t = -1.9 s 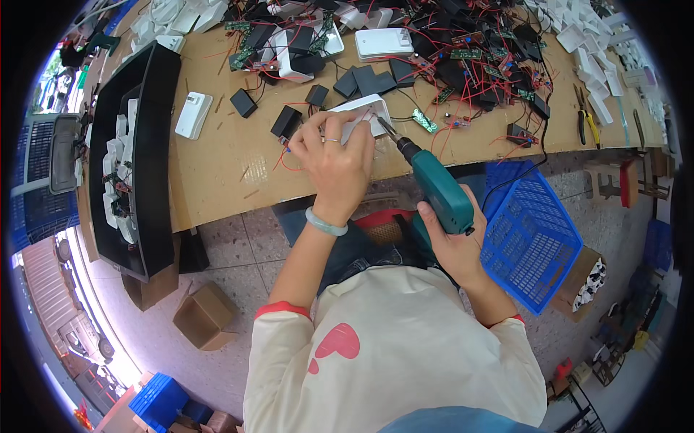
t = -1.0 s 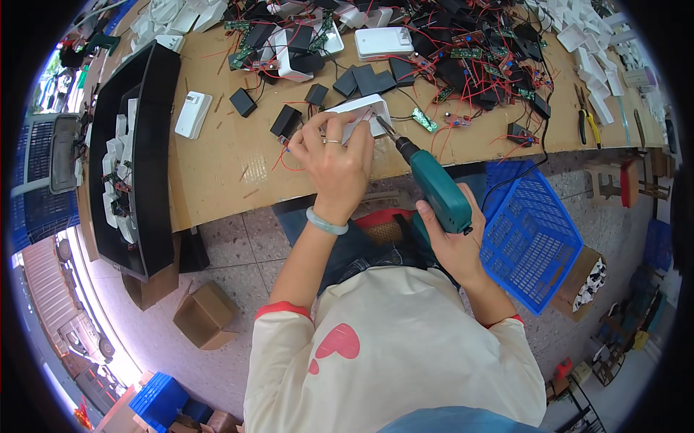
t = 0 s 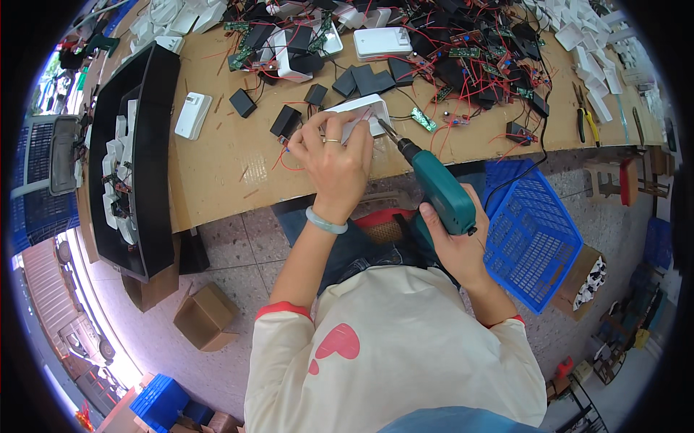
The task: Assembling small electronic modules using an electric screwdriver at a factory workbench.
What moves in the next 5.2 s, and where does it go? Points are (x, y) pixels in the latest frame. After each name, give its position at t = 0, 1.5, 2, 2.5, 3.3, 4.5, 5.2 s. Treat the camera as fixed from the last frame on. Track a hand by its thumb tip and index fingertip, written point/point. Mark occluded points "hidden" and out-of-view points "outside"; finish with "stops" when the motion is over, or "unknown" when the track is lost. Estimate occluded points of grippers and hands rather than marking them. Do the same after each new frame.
green electric soldering gun: (440, 187) (495, 198) (477, 203) (435, 194) (429, 189) stops
white plastic casing: (360, 116) (191, 73) (336, 128) (341, 129) stops
black battery module with wired circuit board: (286, 121) (253, 95) (260, 161) stops
left hand: (363, 131)/(362, 125) (181, 73)/(186, 67) (334, 134)/(327, 131) (340, 139)/(337, 131) (346, 143)/(344, 138) stops
right hand: (422, 206)/(436, 196) (468, 212)/(475, 194) (444, 220)/(455, 211) (416, 213)/(427, 201) (412, 208)/(422, 193) stops

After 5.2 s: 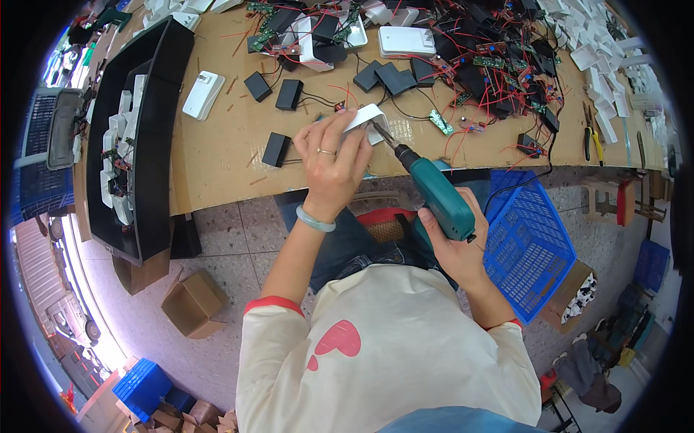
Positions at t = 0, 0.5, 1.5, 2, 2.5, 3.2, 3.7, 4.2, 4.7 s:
green electric soldering gun: (438, 194) (438, 197) (457, 209) (439, 194) stops
right hand: (422, 210)/(433, 197) (422, 213)/(434, 202) (431, 223)/(444, 209) (419, 210)/(434, 198) (420, 211)/(434, 202) (420, 213)/(436, 205) (425, 214)/(436, 201) (418, 211)/(434, 207) (423, 212)/(435, 200)

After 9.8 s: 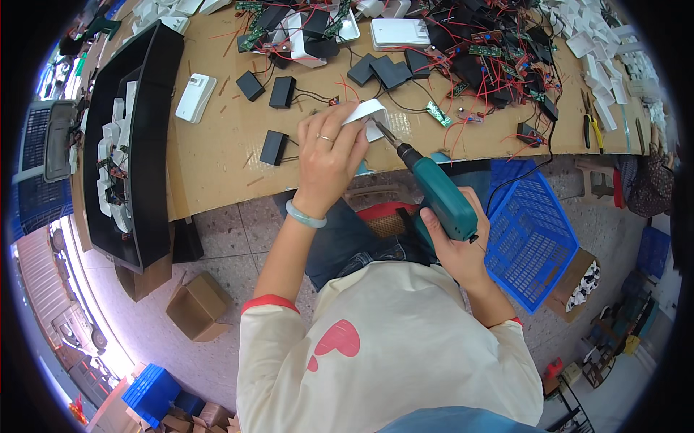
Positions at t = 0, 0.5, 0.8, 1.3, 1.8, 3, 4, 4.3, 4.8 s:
green electric soldering gun: (441, 194) (465, 206) (475, 209) (477, 209) (485, 211) (483, 189) (490, 200) (512, 179) (501, 184)
white plastic casing: (362, 120) (363, 119) (362, 120) (361, 117) (340, 116) (108, 151) hidden hidden hidden
white plastic casing: (196, 97) (196, 97) (196, 97) (196, 97) (196, 97) (196, 97) (198, 99) (383, 139) (388, 121)
black battery module with wired circuit board: (273, 147) (273, 147) (273, 147) (273, 147) (269, 146) (138, 153) hidden hidden hidden
left hand: (361, 131)/(359, 127) (360, 132)/(359, 127) (359, 133)/(358, 126) (357, 129)/(355, 122) (341, 116)/(334, 112) (112, 146)/(107, 144) (209, 101)/(183, 89) (384, 152)/(377, 118) (382, 130)/(365, 108)
right hand: (425, 209)/(435, 195) (437, 224)/(447, 211) (445, 225)/(456, 210) (447, 226)/(457, 211) (455, 224)/(461, 203) (459, 207)/(464, 190) (463, 212)/(470, 195) (482, 190)/(489, 171) (471, 197)/(479, 172)

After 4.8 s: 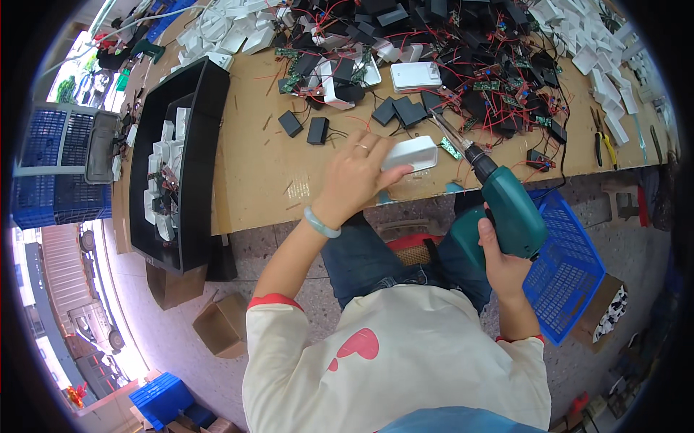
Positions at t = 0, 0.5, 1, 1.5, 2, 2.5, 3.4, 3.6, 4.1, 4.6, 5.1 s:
green electric soldering gun: (510, 208) (514, 209) (515, 216) (522, 227) (488, 242) (479, 231) (467, 217) stops
black battery module with wired circuit board: (318, 130) (333, 123) (349, 116) (366, 109) (337, 159) stops
left hand: (402, 164)/(388, 145) (368, 112)/(351, 123) (365, 114)/(357, 113) (306, 91)/(311, 86) (391, 165)/(392, 162) (409, 160)/(406, 160) (409, 152)/(406, 149) stops
right hand: (482, 221)/(489, 198) (484, 222)/(492, 202) (485, 228)/(493, 206) (493, 237)/(502, 217) (466, 254)/(477, 242) (459, 241)/(471, 231) (449, 228)/(464, 221) stops

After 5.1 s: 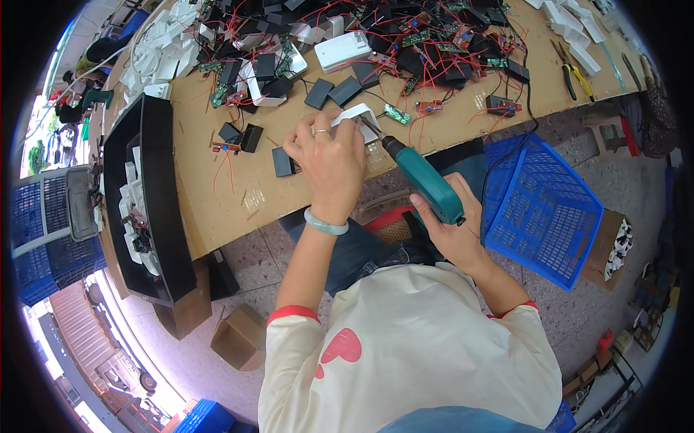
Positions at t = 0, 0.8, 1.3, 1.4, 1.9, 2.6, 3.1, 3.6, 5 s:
green electric soldering gun: (427, 183) (436, 188) (429, 184) (429, 184) (429, 186) (451, 200) (465, 207) (454, 207) (431, 188)
right hand: (416, 197)/(429, 193) (418, 204)/(432, 192) (416, 198)/(426, 189) (416, 199)/(426, 190) (413, 202)/(432, 197) (430, 216)/(441, 203) (438, 223)/(449, 211) (431, 224)/(442, 211) (413, 205)/(429, 197)

